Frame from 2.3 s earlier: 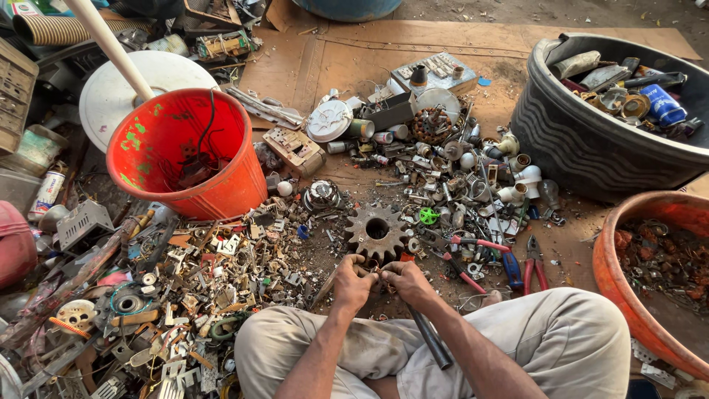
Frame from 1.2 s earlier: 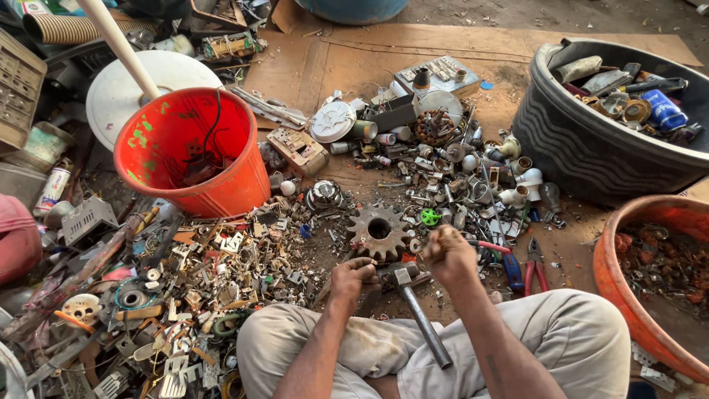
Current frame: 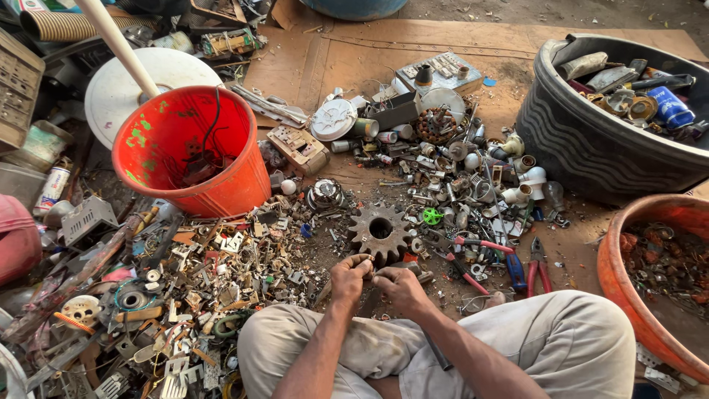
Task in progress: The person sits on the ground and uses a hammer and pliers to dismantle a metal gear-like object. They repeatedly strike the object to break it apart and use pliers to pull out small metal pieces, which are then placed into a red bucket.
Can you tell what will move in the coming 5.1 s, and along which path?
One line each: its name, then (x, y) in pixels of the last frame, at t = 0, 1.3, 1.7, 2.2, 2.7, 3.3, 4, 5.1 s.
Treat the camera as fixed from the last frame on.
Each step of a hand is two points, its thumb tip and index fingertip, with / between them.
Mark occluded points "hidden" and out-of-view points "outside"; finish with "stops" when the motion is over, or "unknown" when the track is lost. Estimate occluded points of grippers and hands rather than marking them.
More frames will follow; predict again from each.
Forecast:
small copper-wound motor part: (370, 273) (382, 275) (383, 268) (370, 268) (365, 261) (376, 267) (370, 276) (401, 314)
tangle of copper wire: hidden (405, 266) (403, 262) (401, 264) (401, 261) (411, 260) (377, 287) hidden
left hand: (368, 261)/(370, 256) (373, 265)/(379, 262) (380, 270)/(387, 264) (363, 263)/(367, 260) (365, 259)/(369, 256) (372, 262)/(378, 258) (364, 272)/(365, 270) (399, 311)/(401, 305)
right hand: (381, 276)/(377, 280) (404, 261)/(400, 267) (408, 251)/(403, 252) (404, 252)/(401, 254) (403, 254)/(400, 255) (424, 245)/(422, 243) (378, 299)/(374, 291) (405, 310)/(403, 310)

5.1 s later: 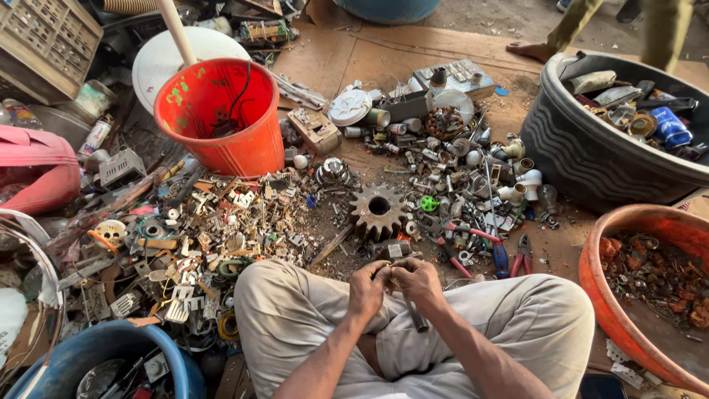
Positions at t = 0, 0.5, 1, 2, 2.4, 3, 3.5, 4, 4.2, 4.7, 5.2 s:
small copper-wound motor part: (389, 272) (392, 274) (387, 273) (352, 256) (335, 250) (337, 246) (408, 263) (388, 259) (392, 259) (383, 261) (372, 254)
tangle of copper wire: hidden hidden hidden (431, 256) (496, 234) (455, 244) (440, 261) (413, 254) (402, 264) (387, 271) (374, 264)
left hand: (388, 267)/(391, 263) (388, 270)/(393, 265) (383, 269)/(391, 264) (347, 248)/(352, 249) (329, 243)/(333, 241) (328, 238)/(329, 233) (412, 270)/(412, 259) (388, 265)/(396, 252) (389, 264)/(394, 253) (374, 250)/(384, 257) (357, 243)/(370, 247)
right hand: (393, 269)/(392, 269) (401, 266)/(396, 270) (402, 261)/(401, 264) (429, 247)/(429, 248) (501, 223)/(497, 225) (453, 237)/(454, 239) (437, 245)/(436, 247) (410, 252)/(407, 247) (404, 264)/(394, 259) (396, 256)/(394, 266) (401, 265)/(392, 265)

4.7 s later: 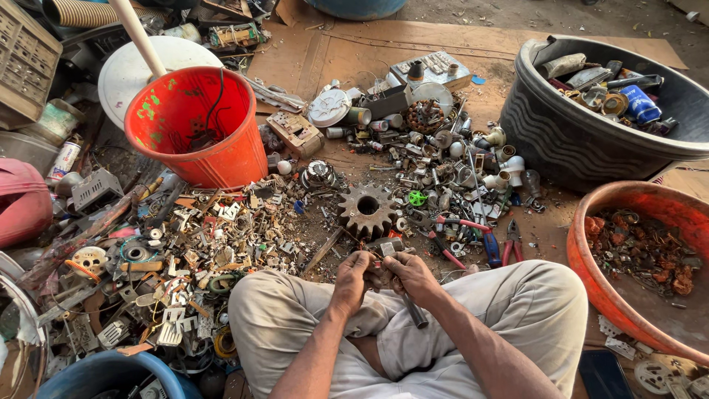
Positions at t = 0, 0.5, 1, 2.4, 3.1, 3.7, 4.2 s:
small copper-wound motor part: (374, 263) (363, 256) (360, 256) (364, 254) (372, 259) (367, 265) (372, 256)
tangle of copper wire: (379, 273) (365, 266) (362, 262) hidden hidden hidden (378, 264)
left hand: (364, 253)/(375, 259) (347, 247)/(360, 250) (350, 248)/(359, 248) (358, 249)/(364, 249) (370, 259)/(373, 256) (371, 268)/(375, 267) (365, 255)/(369, 251)
right hand: (387, 256)/(385, 266) (393, 265)/(384, 265) (380, 271)/(375, 269) (385, 260)/(384, 261) stops

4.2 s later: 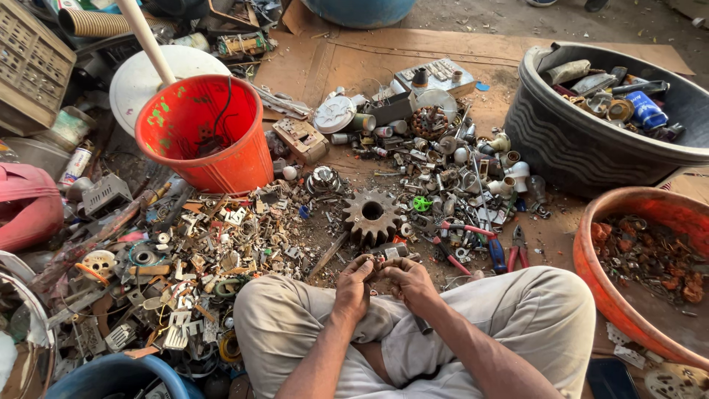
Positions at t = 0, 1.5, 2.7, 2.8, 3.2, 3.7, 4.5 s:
metal-handled hammer: (418, 314) (418, 314) (418, 314) (418, 314) (410, 301) (400, 287) (409, 286)
small copper-wound motor part: (376, 264) (380, 248) (376, 255) (372, 257) (372, 256) (373, 255) (348, 210)
tangle of copper wire: (381, 273) (381, 256) (358, 234) stops
left hand: (369, 263)/(373, 259) (374, 249)/(374, 243) (348, 223)/(351, 227) (343, 221)/(352, 225) (338, 226)/(337, 228) (381, 261)/(385, 253) (356, 212)/(351, 204)
right hand: (388, 269)/(386, 267) (387, 250)/(382, 248) (385, 272)/(371, 255) (380, 281)/(368, 264) (381, 279)/(375, 269) (381, 262)/(374, 250) (389, 274)/(389, 259)

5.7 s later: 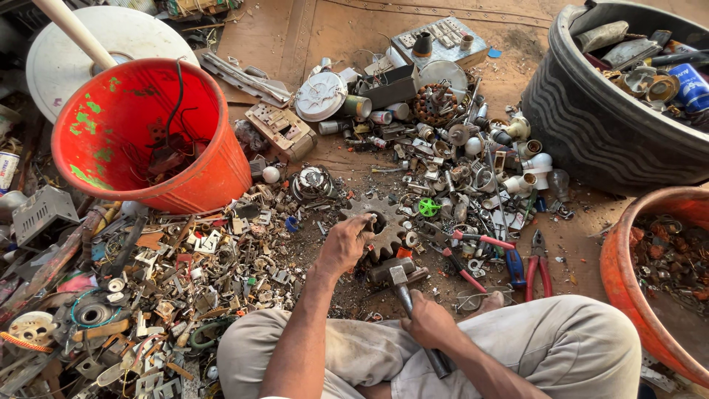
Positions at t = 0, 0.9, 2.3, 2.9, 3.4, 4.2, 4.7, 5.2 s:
metal-handled hammer: (419, 321) (421, 321) (415, 229) (420, 222) (416, 225) (414, 230) (413, 232) (425, 225)
left hand: (374, 232)/(373, 218) (365, 230)/(371, 233) (358, 231)/(373, 225) (361, 228)/(376, 224) (367, 235)/(378, 232) (365, 233)/(373, 228) (360, 234)/(370, 231) (358, 234)/(370, 231)
right hand: (401, 320)/(416, 289) (400, 310)/(407, 303) (421, 261)/(429, 220) (424, 259)/(436, 216) (428, 263)/(434, 223) (421, 265)/(420, 243) (428, 274)/(420, 238) (428, 265)/(430, 250)

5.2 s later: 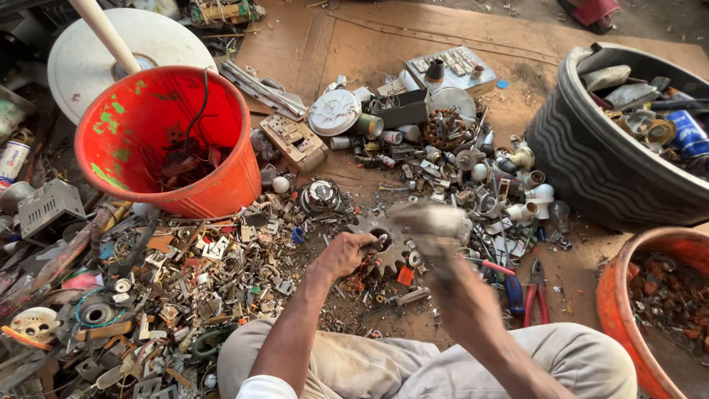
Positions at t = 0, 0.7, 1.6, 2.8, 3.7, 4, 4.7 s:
metal-handled hammer: (435, 242) (420, 241) (421, 252) (431, 354) stops
small copper-wound motor part: (377, 241) (375, 241) (375, 247) (377, 249) (382, 249) (366, 258) (372, 264)
flat metal blade: hidden hidden hidden (324, 256) (310, 286) stops
left hand: (364, 245)/(376, 242) (364, 251)/(376, 245) (366, 253)/(377, 247) (328, 256)/(330, 261) (351, 254)/(351, 250) (355, 250)/(367, 255) (368, 260)/(376, 257)
right hand: (435, 281)/(438, 266) (432, 279)/(436, 239) (428, 280)/(432, 242) (374, 256)/(373, 246) (381, 253)/(383, 248) (374, 258)/(372, 255) (372, 270)/(371, 262)

